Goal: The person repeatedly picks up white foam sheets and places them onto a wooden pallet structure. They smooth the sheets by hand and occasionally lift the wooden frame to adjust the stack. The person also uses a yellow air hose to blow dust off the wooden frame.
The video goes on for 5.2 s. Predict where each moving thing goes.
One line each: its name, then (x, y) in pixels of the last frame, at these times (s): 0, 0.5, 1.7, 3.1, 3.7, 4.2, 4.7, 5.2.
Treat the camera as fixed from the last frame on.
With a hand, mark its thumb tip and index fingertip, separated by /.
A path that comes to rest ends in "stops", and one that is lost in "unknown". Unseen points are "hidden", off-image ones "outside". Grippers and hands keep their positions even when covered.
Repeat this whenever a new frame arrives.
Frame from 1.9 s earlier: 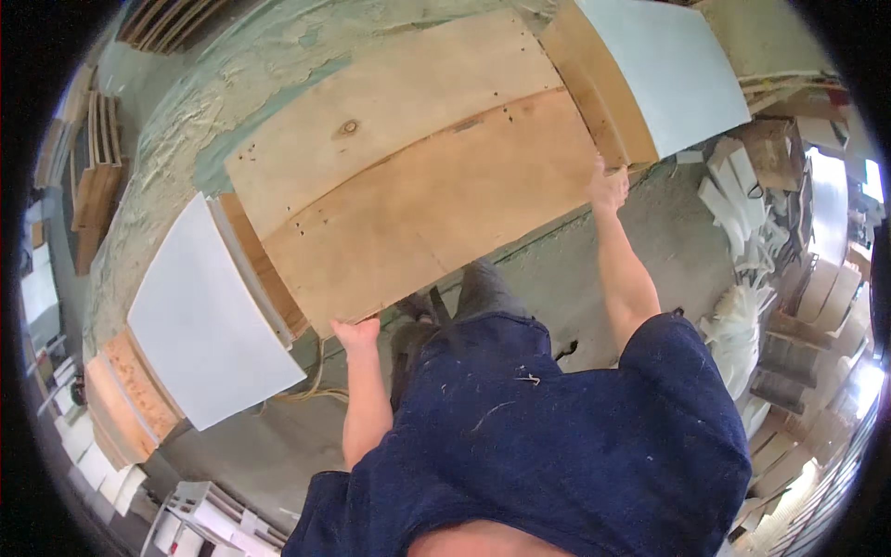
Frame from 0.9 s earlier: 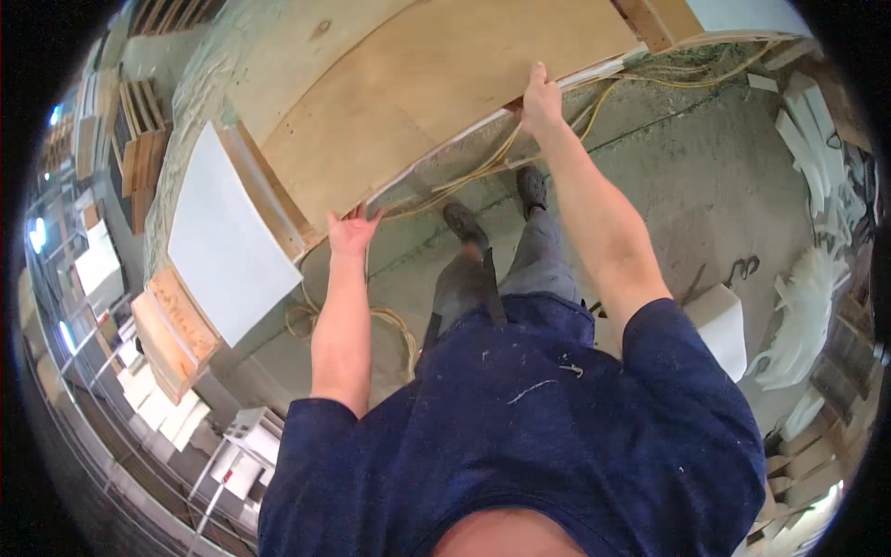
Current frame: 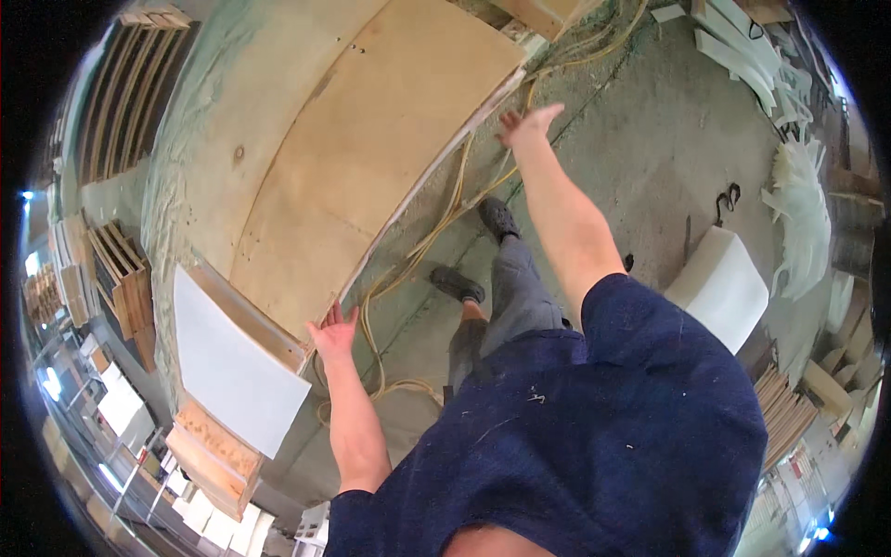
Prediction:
plywood box frame: (327, 146) (337, 157) (339, 127) stops
white foam sheet: (234, 365) (234, 365) (243, 441) hidden hidden outside outside outside
left hand: (303, 321)/(320, 299) (323, 334)/(351, 311) (265, 504)/(264, 488) outside outside outside/(565, 2) outside outside
right hand: (557, 99)/(515, 99) (437, 155)/(406, 158) (271, 504)/(246, 489) unknown

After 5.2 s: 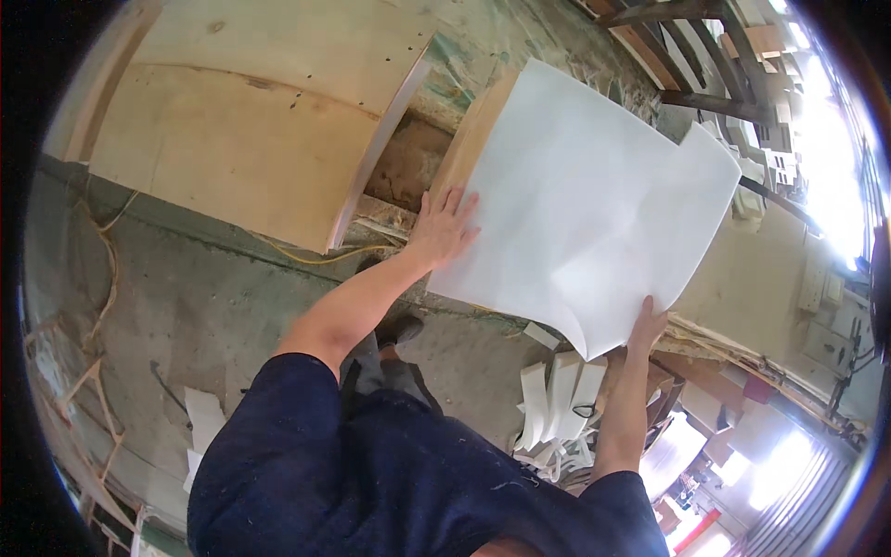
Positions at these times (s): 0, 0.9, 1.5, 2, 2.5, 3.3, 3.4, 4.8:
white foam sheet: (585, 202) (517, 236) (496, 147) (486, 148) (493, 157) (514, 183) (514, 183) (492, 192)
left hand: (474, 227)/(474, 192) (525, 109)/(524, 80) (509, 291)/(526, 257) (513, 292)/(529, 260) (540, 299)/(555, 272) (653, 323)/(662, 321) (649, 322)/(654, 320) (654, 182)/(642, 167)
right hand: (649, 295)/(658, 294) (654, 275)/(659, 276) (627, 256)/(632, 251) (607, 257)/(612, 256) (614, 255)/(616, 254) (616, 334)/(614, 329) (618, 335)/(611, 329) (624, 285)/(635, 279)

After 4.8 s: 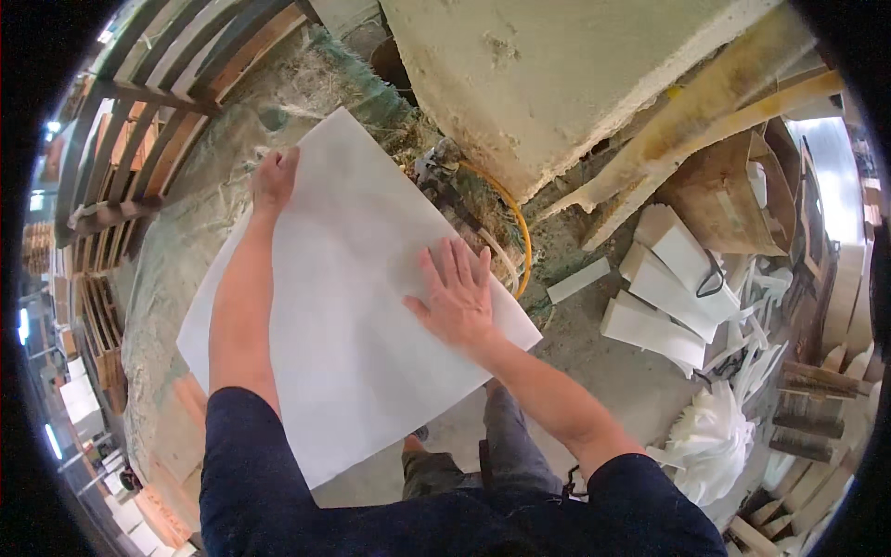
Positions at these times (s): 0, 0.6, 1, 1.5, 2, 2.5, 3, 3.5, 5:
white foam sheet: (348, 299) (362, 300) (374, 300) (354, 291) (346, 295) (346, 295) (346, 295) (358, 281) (188, 185)
left hand: (297, 150)/(283, 163) (313, 153)/(303, 138) (208, 308)/(191, 298) (360, 428)/(338, 396) (405, 418)/(389, 389) (342, 457)/(329, 437) (307, 476)/(296, 462) (242, 382)/(235, 362) (228, 439)/(238, 395)
right hand: (409, 300)/(428, 251) (413, 299)/(430, 250) (428, 292)/(439, 242) (488, 320)/(550, 306) (471, 355)/(523, 334) (402, 404)/(456, 382) (332, 442)/(360, 422) (420, 394)/(420, 386) unknown

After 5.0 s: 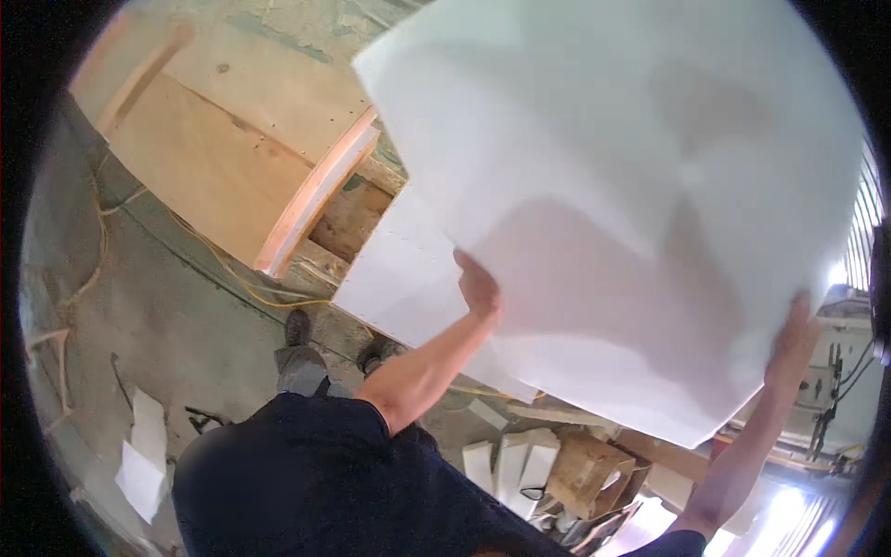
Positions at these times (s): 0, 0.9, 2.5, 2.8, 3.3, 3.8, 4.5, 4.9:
plywood box frame: (237, 146) (237, 146) (237, 146) (237, 146) (222, 141) (224, 128) stops
plywood box frame: (613, 237) (474, 274) (463, 283) stops
left hand: (456, 247)/(485, 248) (296, 293)/(340, 284) (283, 325)/(300, 324) (187, 255)/(204, 255) (185, 210)/(202, 208) (180, 204)/(199, 203) (482, 320)/(483, 293) (517, 336)/(523, 311)
right hand: (802, 292)/(800, 288) (438, 377)/(466, 356) (538, 227)/(547, 216) (362, 219)/(367, 210) (291, 212)/(293, 223) (271, 207)/(285, 221) (496, 434)/(489, 437) (551, 348)/(554, 346)

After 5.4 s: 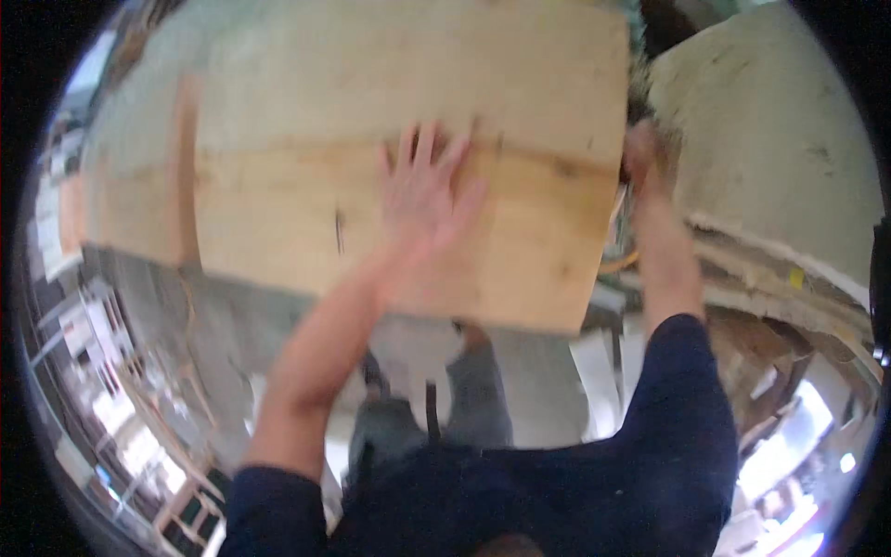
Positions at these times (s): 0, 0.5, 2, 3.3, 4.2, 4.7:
metal spray gun: (640, 125) (592, 483) (722, 419) (155, 402) (161, 448) outside
yellow air hose: (620, 262) (489, 401) (465, 496) (305, 443) (259, 433) (279, 471)
left hand: (474, 185)/(458, 137) (433, 378)/(435, 343) (383, 446)/(376, 442) (285, 416)/(281, 412) (244, 386)/(244, 382) (237, 401)/(232, 396)
right hand: (615, 124)/(631, 128) (579, 440)/(590, 438) (698, 360)/(708, 324) (190, 369)/(216, 341) (201, 427)/(212, 418) (384, 523)/(399, 508)

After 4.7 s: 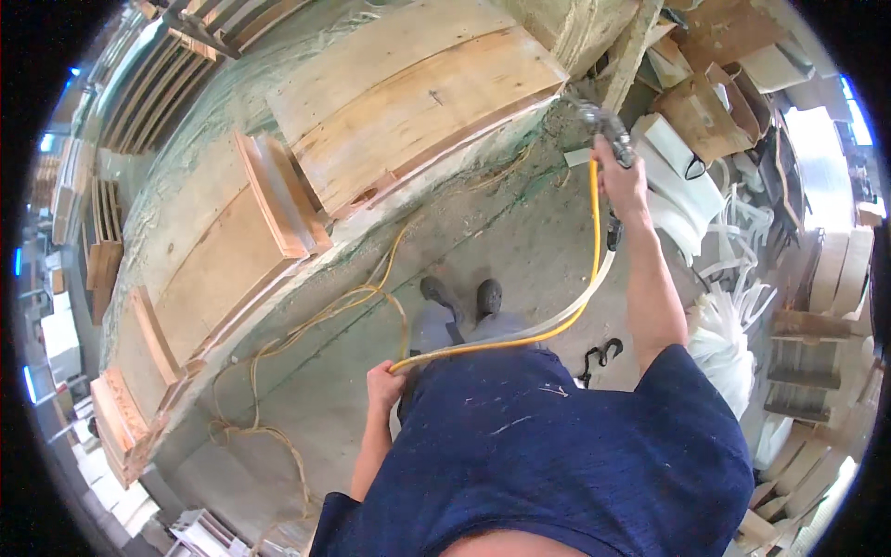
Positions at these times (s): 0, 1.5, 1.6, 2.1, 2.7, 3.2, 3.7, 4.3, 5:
metal spray gun: (608, 132) (578, 217) (603, 210) (579, 223) (587, 212) (546, 205) (259, 278) (292, 306) (148, 347)
yellow air hose: (501, 341) (441, 368) (457, 368) (481, 374) (467, 380) (405, 403) (333, 428) (313, 422) (248, 439)
left hand: (405, 372)/(396, 375) (344, 383)/(337, 390) (350, 383)/(343, 389) (365, 400)/(357, 406) (365, 413)/(356, 418) (330, 411)/(323, 416) (299, 429)/(293, 436) (287, 428)/(283, 437) (262, 453)/(259, 456)
right hand: (597, 142)/(599, 157) (566, 227)/(572, 231) (591, 218)/(593, 226) (571, 235)/(577, 235) (567, 227)/(570, 230) (523, 223)/(526, 234) (257, 297)/(276, 282) (289, 320)/(298, 306) (150, 359)/(158, 344)

